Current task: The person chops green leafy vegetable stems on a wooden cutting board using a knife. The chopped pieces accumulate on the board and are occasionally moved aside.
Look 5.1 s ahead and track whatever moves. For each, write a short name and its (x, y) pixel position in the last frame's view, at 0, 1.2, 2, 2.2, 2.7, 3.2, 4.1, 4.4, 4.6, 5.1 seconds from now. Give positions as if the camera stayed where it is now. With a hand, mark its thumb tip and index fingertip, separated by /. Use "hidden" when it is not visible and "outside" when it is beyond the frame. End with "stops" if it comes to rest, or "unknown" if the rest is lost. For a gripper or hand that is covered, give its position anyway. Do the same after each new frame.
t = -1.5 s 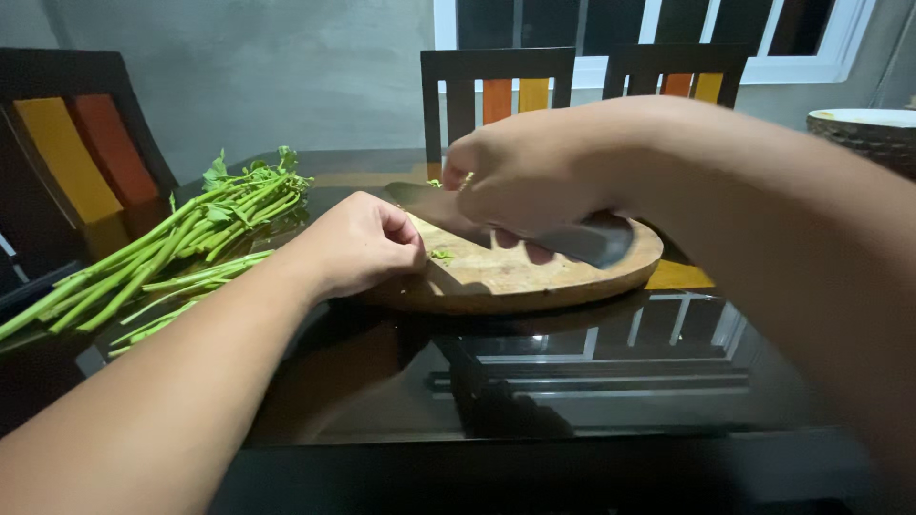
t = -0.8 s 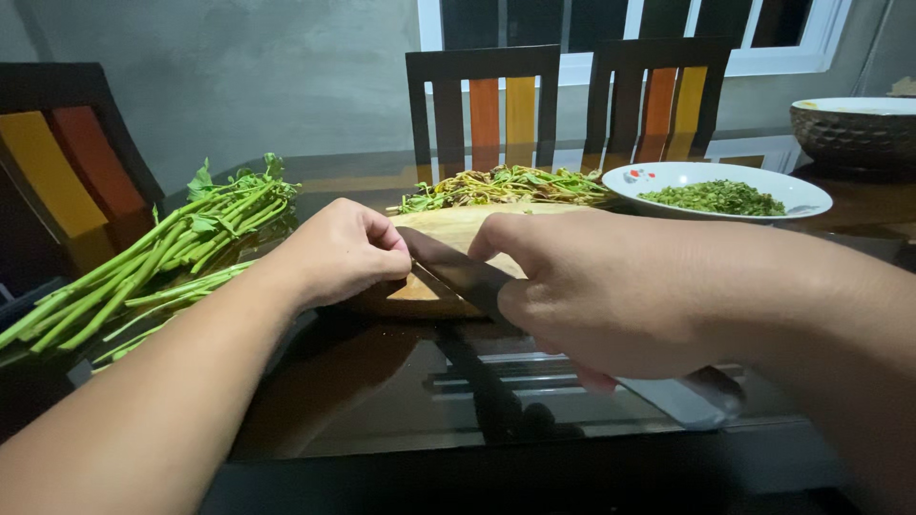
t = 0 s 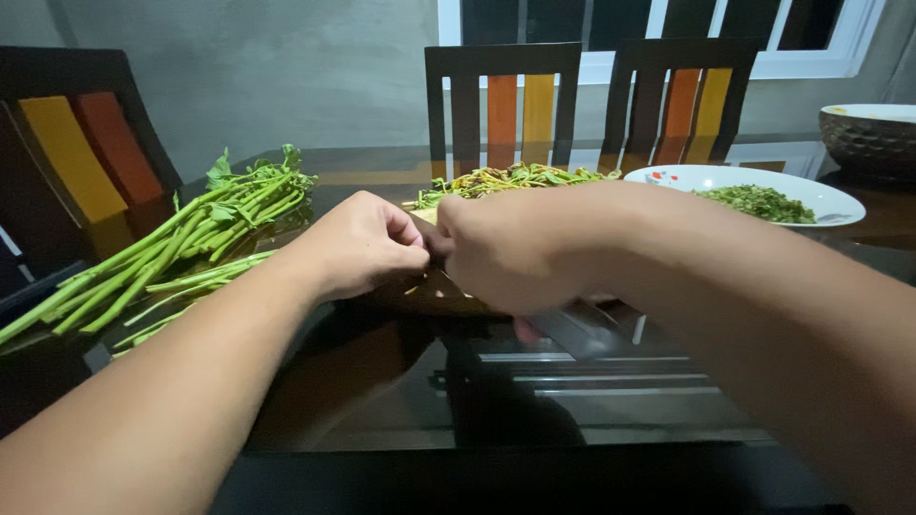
large steel kitchen knife: (518, 298) (464, 286) (608, 266) (631, 263) (653, 245) (602, 235) (651, 261) (578, 228) (522, 234) (482, 253)
short bunch of green stem pieces: hidden hidden hidden hidden hidden hidden hidden (377, 260) (385, 256) (406, 253)
left hand: (420, 262)/(409, 271) (390, 242)/(378, 247) (390, 246)/(376, 250) (388, 245)/(377, 249) (395, 252)/(381, 249) (481, 255)/(435, 170) (590, 182)/(542, 128) (422, 188)/(390, 163) (386, 240)/(380, 236) (391, 261)/(392, 254)
right hand: (464, 269)/(461, 265) (462, 285)/(430, 242) (593, 246)/(580, 223) (631, 246)/(616, 227) (625, 233)/(643, 223) (625, 293)/(616, 243) (614, 257)/(611, 232) (581, 199)/(560, 193) (520, 205)/(508, 210) (482, 229)/(455, 225)

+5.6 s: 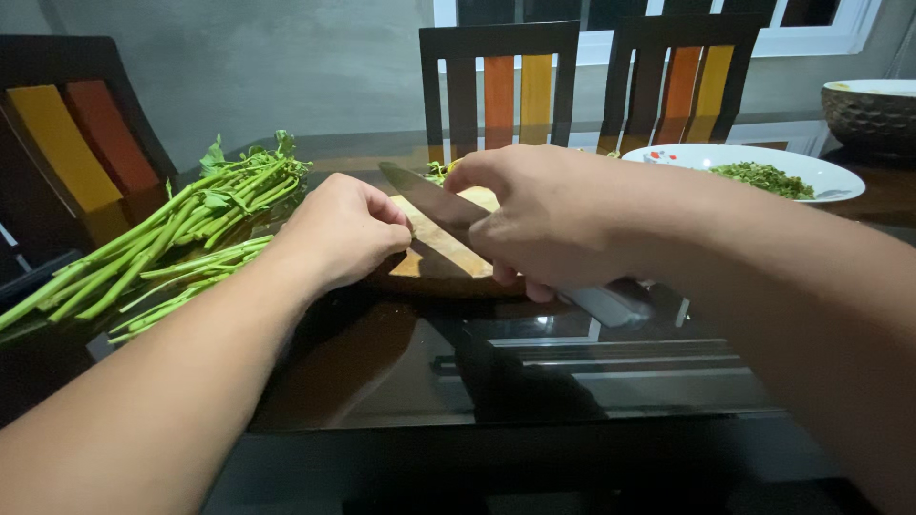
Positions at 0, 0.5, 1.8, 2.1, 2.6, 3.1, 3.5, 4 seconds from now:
large steel kitchen knife: (484, 232) (486, 249) (468, 246) (486, 207) (508, 262) (504, 266) (471, 246) (503, 224)
right hand: (481, 237)/(465, 190) (503, 267)/(463, 216) (430, 229)/(441, 225) (491, 195)/(461, 168) (529, 269)/(490, 240) (535, 280)/(496, 250) (445, 233)/(450, 227) (480, 224)/(486, 206)

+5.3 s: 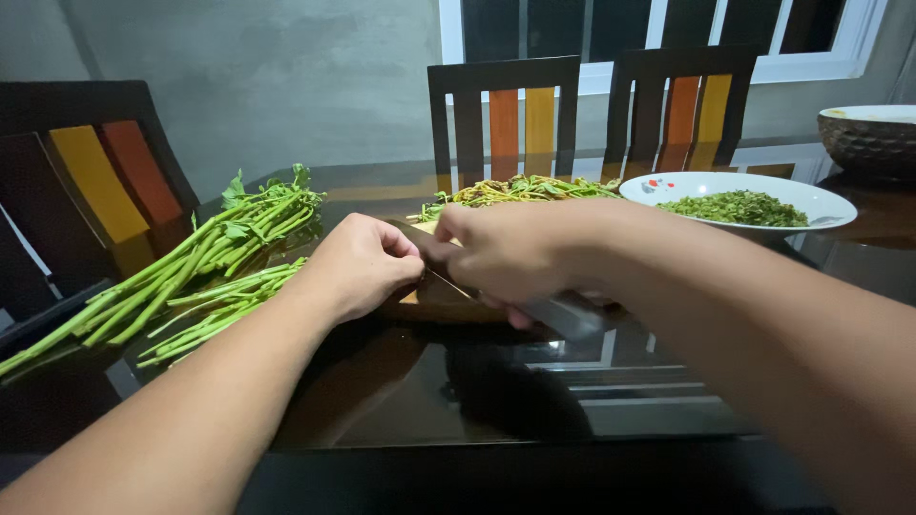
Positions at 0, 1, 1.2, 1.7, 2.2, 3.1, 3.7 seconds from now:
large steel kitchen knife: (475, 272) (499, 279) (496, 284) (480, 285) (471, 260) (486, 279) (461, 262)
right hand: (451, 272)/(451, 260) (498, 279)/(487, 251) (504, 284)/(479, 253) (491, 279)/(486, 268) (457, 252)/(447, 241) (484, 275)/(472, 251) (420, 252)/(441, 242)

